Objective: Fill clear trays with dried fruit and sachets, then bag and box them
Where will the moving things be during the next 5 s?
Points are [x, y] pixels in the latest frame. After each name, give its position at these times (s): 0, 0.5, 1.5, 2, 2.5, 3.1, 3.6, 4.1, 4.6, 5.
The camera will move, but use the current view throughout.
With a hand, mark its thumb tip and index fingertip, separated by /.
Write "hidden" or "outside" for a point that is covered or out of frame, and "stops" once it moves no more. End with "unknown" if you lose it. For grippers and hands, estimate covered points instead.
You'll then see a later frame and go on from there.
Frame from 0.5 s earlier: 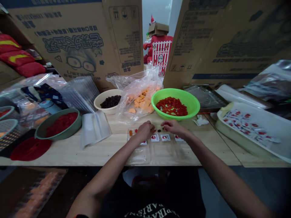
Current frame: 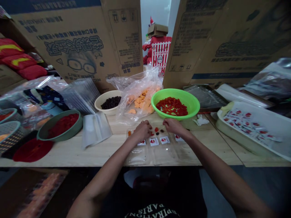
left hand: [150, 132]/[152, 131] [150, 128]/[153, 129] [161, 130]/[163, 130] [165, 131]/[167, 131] [175, 128]/[173, 129] [172, 129]/[174, 129] [173, 130]/[175, 131] [169, 128]/[172, 128] [170, 133]/[174, 135] [177, 133]/[180, 135]
right hand: [166, 124]/[163, 125] [163, 132]/[158, 129] [185, 128]/[183, 129] [178, 129]/[171, 125] [192, 135]/[187, 132] [183, 132]/[180, 131] [194, 129]/[189, 126] [186, 130]/[179, 126] [186, 133]/[175, 128] [190, 133]/[186, 132]

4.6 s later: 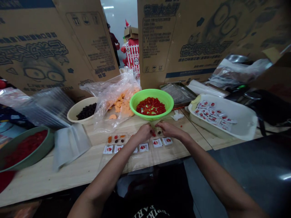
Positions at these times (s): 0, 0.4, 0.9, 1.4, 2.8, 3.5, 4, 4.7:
clear compartment tray: [113, 153] [113, 153] [113, 153] [113, 153] [113, 154] [121, 153] [120, 153] [118, 152]
clear compartment tray: [139, 151] [139, 151] [139, 151] [139, 151] [139, 150] [146, 146] stops
left hand: [151, 133]/[155, 134] [156, 132]/[160, 133] [157, 133]/[161, 133] [159, 133]/[161, 132] [135, 160]/[132, 144] [115, 146]/[116, 138] [113, 140]/[116, 138] [121, 158]/[121, 145]
right hand: [164, 131]/[155, 127] [169, 129]/[165, 129] [165, 129]/[162, 127] [170, 131]/[165, 130] [143, 145]/[140, 134] [138, 147]/[135, 136] [129, 148]/[123, 139] [122, 161]/[122, 146]

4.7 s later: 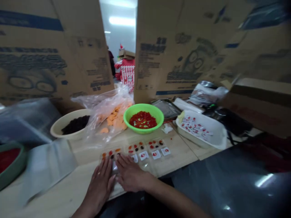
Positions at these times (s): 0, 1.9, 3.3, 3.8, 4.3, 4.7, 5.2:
orange dried fruit slice: hidden hidden [101, 149] outside hidden hidden hidden
orange dried fruit slice: hidden hidden hidden [103, 153] [103, 153] [113, 147] [107, 168]
left hand: [114, 176]/[115, 161] [78, 165]/[81, 159] [102, 150]/[102, 145] outside [14, 178]/[16, 172] [114, 148]/[110, 150] [105, 170]/[109, 165]
right hand: [117, 178]/[116, 162] [109, 106]/[110, 105] [114, 147]/[114, 145] unknown

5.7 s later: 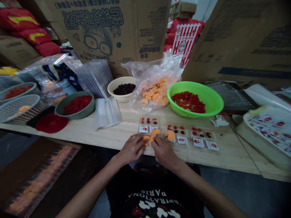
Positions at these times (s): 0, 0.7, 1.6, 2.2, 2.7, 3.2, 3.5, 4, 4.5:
orange dried fruit slice: [155, 134] hidden [151, 140] stops
orange dried fruit slices: [170, 136] [169, 134] [180, 146] [178, 153] [181, 150] stops
curved orange fruit slice: hidden hidden hidden hidden hidden [145, 104] [175, 126] [210, 157] [209, 158]
curved orange fruit slice: hidden hidden hidden hidden hidden hidden [190, 106] [215, 158] [213, 157]
left hand: [143, 147]/[148, 142] [154, 137]/[153, 134] [176, 148]/[174, 143] [169, 146]/[174, 145] [148, 104]/[150, 102] [148, 103]/[147, 98] [177, 128]/[178, 123] [206, 153]/[219, 146] [210, 154]/[211, 155]
right hand: [157, 148]/[152, 147] [170, 136]/[169, 132] [188, 151]/[185, 146] [186, 156]/[182, 156] [157, 97]/[153, 94] unknown

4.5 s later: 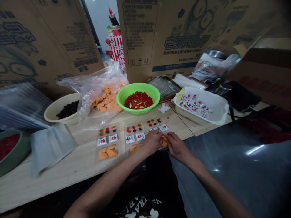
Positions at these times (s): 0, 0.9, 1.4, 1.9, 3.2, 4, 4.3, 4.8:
curved orange fruit slice: [163, 142] [159, 137] stops
clear plastic tray lid: hidden hidden hidden [167, 86] [104, 140] [100, 146] [100, 147] [106, 147]
clear plastic tray lid: hidden hidden hidden hidden [105, 139] [101, 146] [101, 146] [107, 147]
left hand: [161, 138]/[162, 139] [160, 147]/[164, 143] [134, 134]/[142, 129] [134, 129]/[140, 124] [92, 145]/[100, 142] [90, 147]/[96, 144] [92, 146]/[96, 144] [93, 150]/[100, 146]
right hand: [169, 142]/[163, 137] [170, 91]/[170, 88] unknown

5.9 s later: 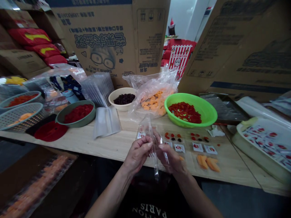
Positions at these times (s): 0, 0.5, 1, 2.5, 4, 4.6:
clear plastic tray lid: [149, 145] [151, 140] [147, 140] [148, 136] stops
clear plastic tray lid: [162, 148] [163, 139] [175, 148] [180, 146] stops
clear plastic tray lid: hidden hidden hidden [224, 104] [168, 134] [166, 134]
left hand: [153, 143]/[152, 145] [152, 139]/[155, 136] [138, 138]/[138, 134] [156, 139]/[153, 128] [169, 131]/[165, 130] [169, 133]/[165, 132]
right hand: [159, 142]/[151, 128] [153, 144]/[162, 126] [170, 151]/[178, 142] [229, 100]/[231, 103] [170, 139]/[166, 119] [166, 140]/[163, 120]

